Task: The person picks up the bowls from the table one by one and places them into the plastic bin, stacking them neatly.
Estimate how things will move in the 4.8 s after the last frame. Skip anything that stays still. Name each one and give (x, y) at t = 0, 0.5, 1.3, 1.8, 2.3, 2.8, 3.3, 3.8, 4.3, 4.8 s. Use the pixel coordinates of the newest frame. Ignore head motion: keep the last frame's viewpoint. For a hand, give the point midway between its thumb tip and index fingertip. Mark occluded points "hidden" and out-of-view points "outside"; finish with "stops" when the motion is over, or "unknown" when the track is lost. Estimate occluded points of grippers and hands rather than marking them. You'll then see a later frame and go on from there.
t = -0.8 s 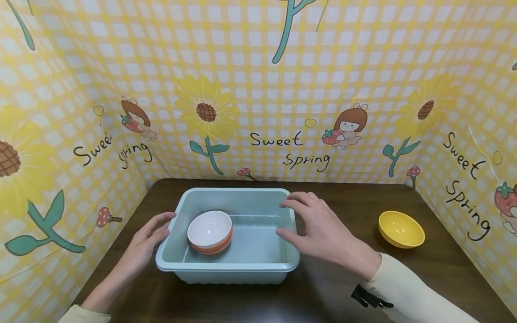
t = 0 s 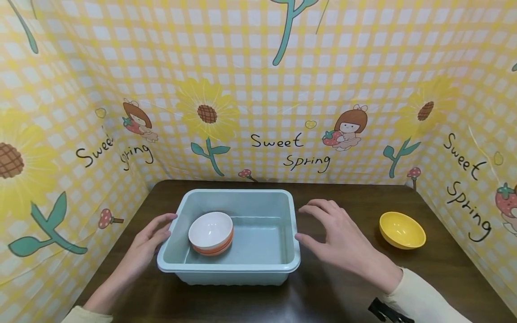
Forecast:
right hand: (288, 224) (303, 224) (338, 221) (361, 222) (382, 223) (391, 225) (391, 228) stops

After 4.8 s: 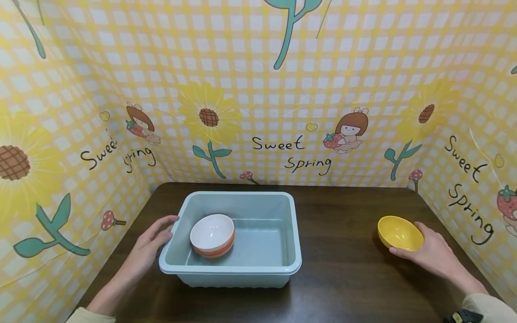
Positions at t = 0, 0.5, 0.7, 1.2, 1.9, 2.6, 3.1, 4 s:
yellow bowl: (400, 235) (400, 235) (400, 235) (399, 235) (398, 232) (391, 231) (386, 230) (373, 227)
right hand: (392, 234) (393, 232) (393, 232) (391, 231) (390, 229) (383, 227) (378, 225) (365, 223)

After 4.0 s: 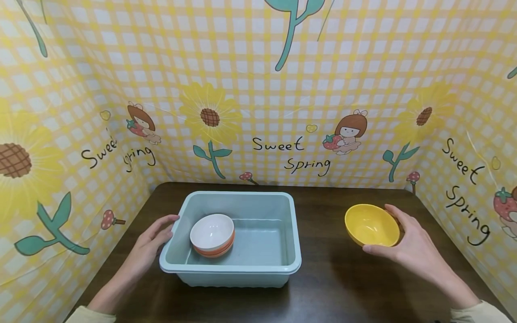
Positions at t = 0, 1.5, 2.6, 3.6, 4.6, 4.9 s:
yellow bowl: (372, 227) (349, 219) (318, 208) (277, 205) (249, 206) (241, 202)
right hand: (364, 223) (342, 215) (310, 206) (271, 203) (243, 204) (234, 198)

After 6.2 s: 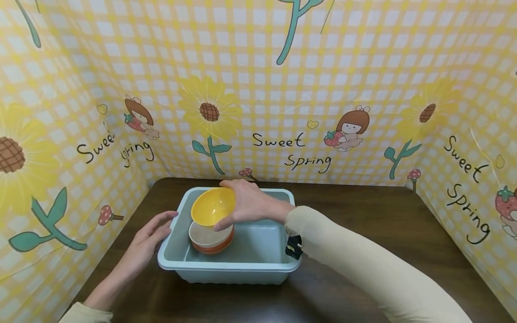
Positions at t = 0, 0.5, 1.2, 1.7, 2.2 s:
yellow bowl: (214, 207) (208, 216) (209, 222) (208, 226) (208, 227)
right hand: (210, 202) (205, 214) (205, 218) stops

